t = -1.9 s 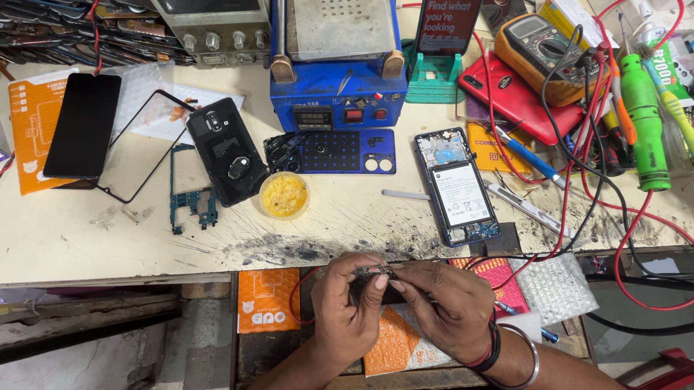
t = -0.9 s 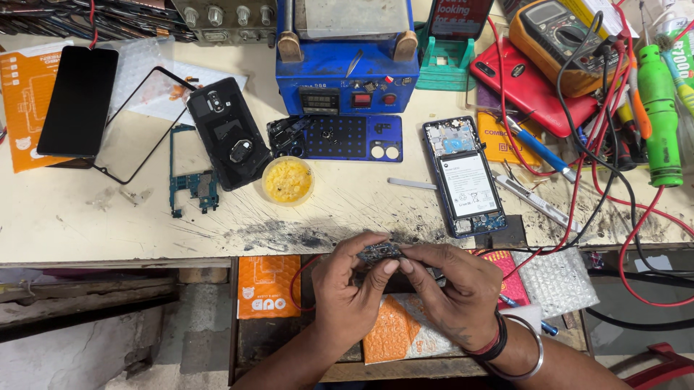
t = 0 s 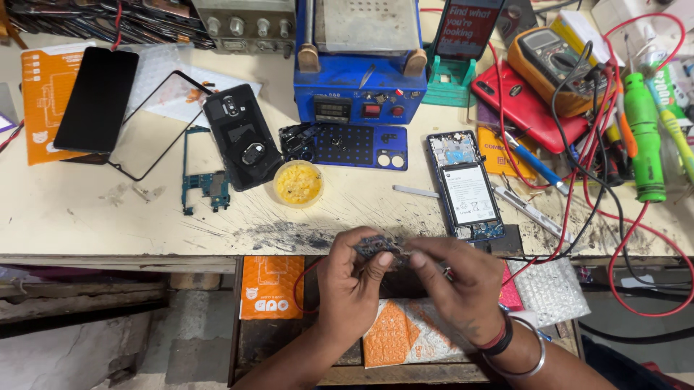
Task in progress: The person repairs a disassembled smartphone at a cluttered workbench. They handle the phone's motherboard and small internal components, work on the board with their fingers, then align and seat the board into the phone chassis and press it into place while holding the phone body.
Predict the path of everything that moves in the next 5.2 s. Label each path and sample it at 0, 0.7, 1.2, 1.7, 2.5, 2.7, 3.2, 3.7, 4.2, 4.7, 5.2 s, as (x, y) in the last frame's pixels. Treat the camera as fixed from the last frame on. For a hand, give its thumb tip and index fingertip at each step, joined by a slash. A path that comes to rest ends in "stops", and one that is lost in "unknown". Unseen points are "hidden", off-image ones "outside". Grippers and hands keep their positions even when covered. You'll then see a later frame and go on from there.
blue phone motherboard: (385, 248) (392, 238) (394, 237) (389, 232) (386, 225) (386, 226) (384, 231) (397, 232) stops
tiny dark phone component: hidden hidden hidden hidden (428, 165) (434, 194) (397, 160) (355, 141) (392, 124) (416, 161) hidden
left hand: (389, 255)/(379, 235) (408, 241)/(396, 225) (409, 240)/(398, 224) (405, 236)/(392, 215) (399, 237)/(382, 202) (398, 241)/(381, 207) (394, 244)/(378, 212) (408, 246)/(395, 213) (410, 245)/(399, 213) stops
right hand: (416, 253)/(415, 240) (356, 141)/(359, 132) (366, 146)/(363, 142) (358, 139)/(355, 128) (434, 173)/(431, 161) (443, 200)/(441, 188) (401, 170)/(405, 159) (357, 147)/(359, 133) (403, 132)/(401, 120) (424, 164)/(420, 157) (412, 177)/(419, 164)

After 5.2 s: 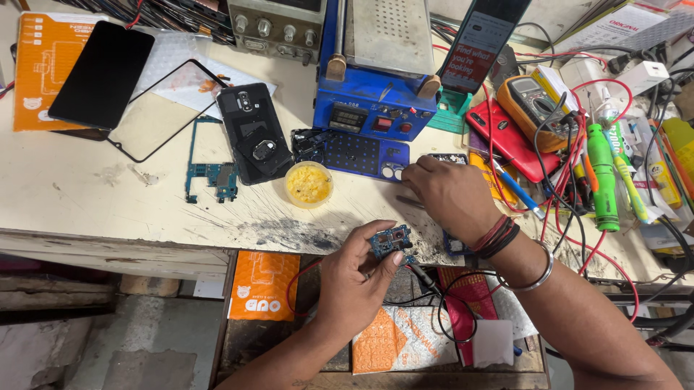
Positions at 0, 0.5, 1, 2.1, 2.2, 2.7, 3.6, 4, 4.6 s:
blue phone motherboard: (390, 242) (391, 241) (393, 241) (392, 241) (393, 239) (397, 242) (404, 256) (403, 257) (381, 249)
tiny dark phone component: hidden hidden hidden hidden hidden (445, 214) (424, 246) (422, 246) (407, 248)
left hand: (400, 255)/(392, 225) (400, 255)/(393, 224) (403, 254)/(394, 223) (402, 253)/(394, 222) (402, 253)/(395, 221) (407, 257)/(396, 221) (403, 273)/(399, 230) (404, 274)/(401, 237) (381, 267)/(372, 228)
right hand: (402, 193)/(409, 182) (382, 160)/(383, 158) (411, 162)/(411, 156) (383, 150)/(387, 148) (380, 145)/(382, 143) (447, 207)/(456, 206) (436, 249)/(434, 239) (428, 253)/(430, 243) (413, 262)/(415, 251)

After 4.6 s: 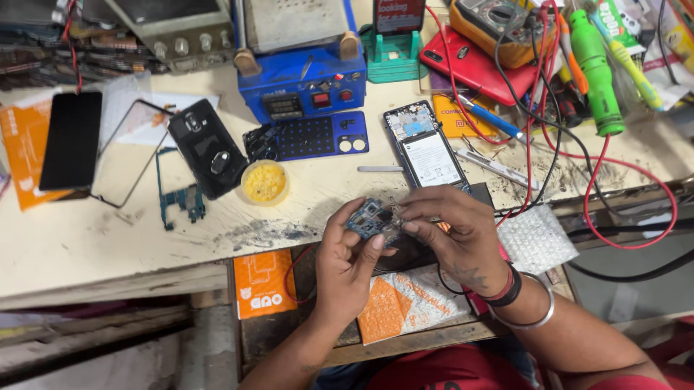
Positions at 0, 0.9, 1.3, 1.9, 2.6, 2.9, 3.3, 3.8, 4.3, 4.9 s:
blue phone motherboard: (373, 220) (395, 226) (385, 217) (385, 218) (379, 216) (373, 213) (377, 219) (376, 224) (378, 226) (383, 222)
left hand: (380, 238)/(364, 202) (389, 247)/(385, 210) (387, 242)/(379, 201) (389, 249)/(380, 203) (375, 239)/(372, 203) (367, 236)/(361, 199) (366, 233)/(359, 199) (364, 236)/(353, 206) (363, 236)/(359, 220) (365, 237)/(362, 216)
right hand: (406, 225)/(405, 214) (417, 214)/(413, 202) (404, 236)/(400, 223) (396, 247)/(389, 232) (391, 245)/(380, 234) (385, 242)/(378, 225) (393, 220)/(393, 187) (399, 226)/(397, 206) (399, 229)/(397, 210) (403, 220)/(402, 200)

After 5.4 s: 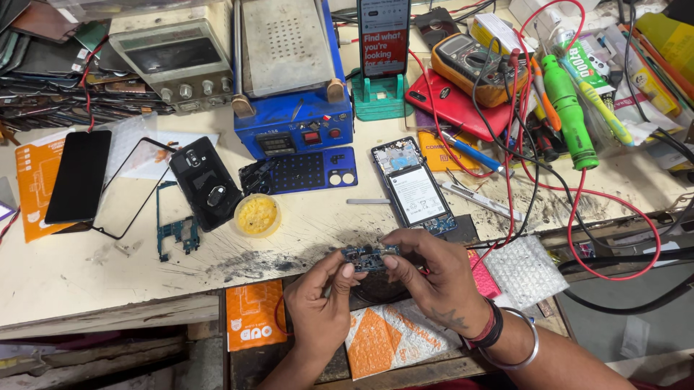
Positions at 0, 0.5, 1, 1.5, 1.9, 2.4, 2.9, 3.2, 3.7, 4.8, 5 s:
blue phone motherboard: (369, 258) (379, 251) (377, 253) (372, 255) (437, 180) (419, 181) (411, 180) (396, 191) (424, 183) stops
open phone chassis with white battery: (413, 190) (413, 190) (413, 190) (413, 190) (413, 190) (406, 190) (398, 187) (392, 195) (383, 213) (361, 227) (359, 227)
left hand: (351, 267)/(347, 250) (363, 266)/(353, 241) (368, 269)/(360, 242) (363, 270)/(354, 243) (364, 259)/(353, 229) (378, 214)/(364, 186) (387, 196)/(376, 174) (388, 202)/(387, 184) (375, 231)/(367, 203) (360, 255)/(362, 213) (357, 255)/(362, 213)
right hand: (389, 260)/(388, 240) (397, 251)/(399, 229) (395, 255)/(396, 234) (392, 261)/(392, 237) (444, 192)/(452, 176) (431, 188)/(442, 178) (419, 190)/(429, 178) (409, 199)/(417, 187) (436, 196)/(444, 181) (444, 196)/(453, 173) (444, 195)/(453, 174)

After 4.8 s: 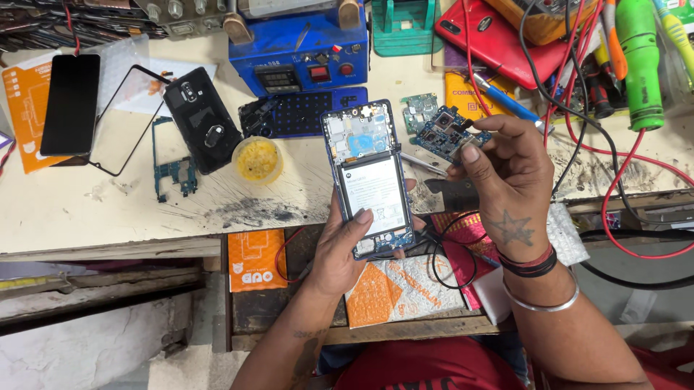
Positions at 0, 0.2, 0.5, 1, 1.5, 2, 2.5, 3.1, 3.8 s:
blue phone motherboard: (451, 134) (449, 135) (446, 133) (446, 134) (443, 138) (459, 130) (435, 151) (423, 161) (421, 166)
open phone chassis with white battery: (369, 181) (366, 181) (359, 186) (352, 182) (353, 179) (372, 184) (404, 202) (407, 205) (410, 208)
left hand: (366, 210)/(373, 164) (362, 209)/(373, 164) (338, 201)/(366, 160) (337, 201)/(358, 157) (348, 204)/(364, 159) (367, 215)/(386, 171) (391, 231)/(411, 204) (395, 233)/(413, 203) (397, 235)/(411, 201)
right hand: (465, 151)/(480, 125) (466, 150)/(480, 126) (463, 150)/(476, 128) (458, 146)/(471, 126) (453, 144)/(468, 132) (480, 137)/(491, 126) (468, 157)/(473, 142) (456, 161)/(455, 149) (458, 164)/(457, 152)

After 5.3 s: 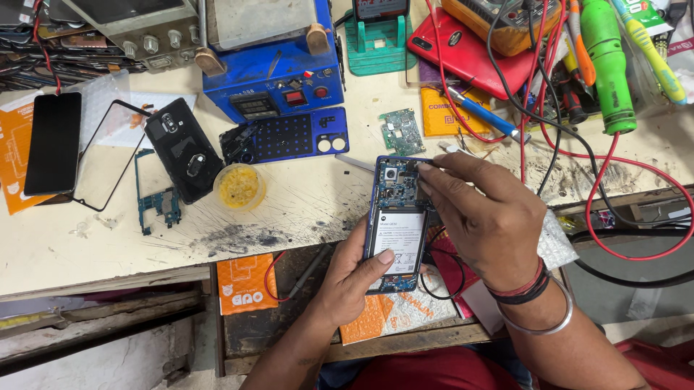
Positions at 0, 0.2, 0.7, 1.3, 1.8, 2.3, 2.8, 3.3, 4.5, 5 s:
blue phone motherboard: (402, 184) (400, 182) (404, 185) (427, 186) (433, 184) (434, 184) (433, 184) (431, 183) (426, 177) (417, 199)
open phone chassis with white battery: (397, 225) (396, 224) (402, 226) (423, 226) (430, 225) (431, 225) (432, 225) (431, 226) (424, 224) (417, 247)
left hand: (391, 251)/(400, 213) (389, 251)/(398, 213) (399, 253)/(402, 210) (420, 252)/(418, 203) (423, 249)/(423, 198) (426, 250)/(423, 197) (428, 248)/(422, 194) (425, 247)/(423, 193) (415, 250)/(417, 196) (416, 247)/(419, 217)
right hand: (426, 185)/(425, 164) (420, 196)/(417, 172) (418, 212)/(409, 177) (455, 225)/(430, 174) (457, 223)/(435, 174) (449, 220)/(436, 176) (456, 218)/(428, 172) (464, 207)/(429, 171) (444, 222)/(431, 194) (440, 239)/(425, 214)

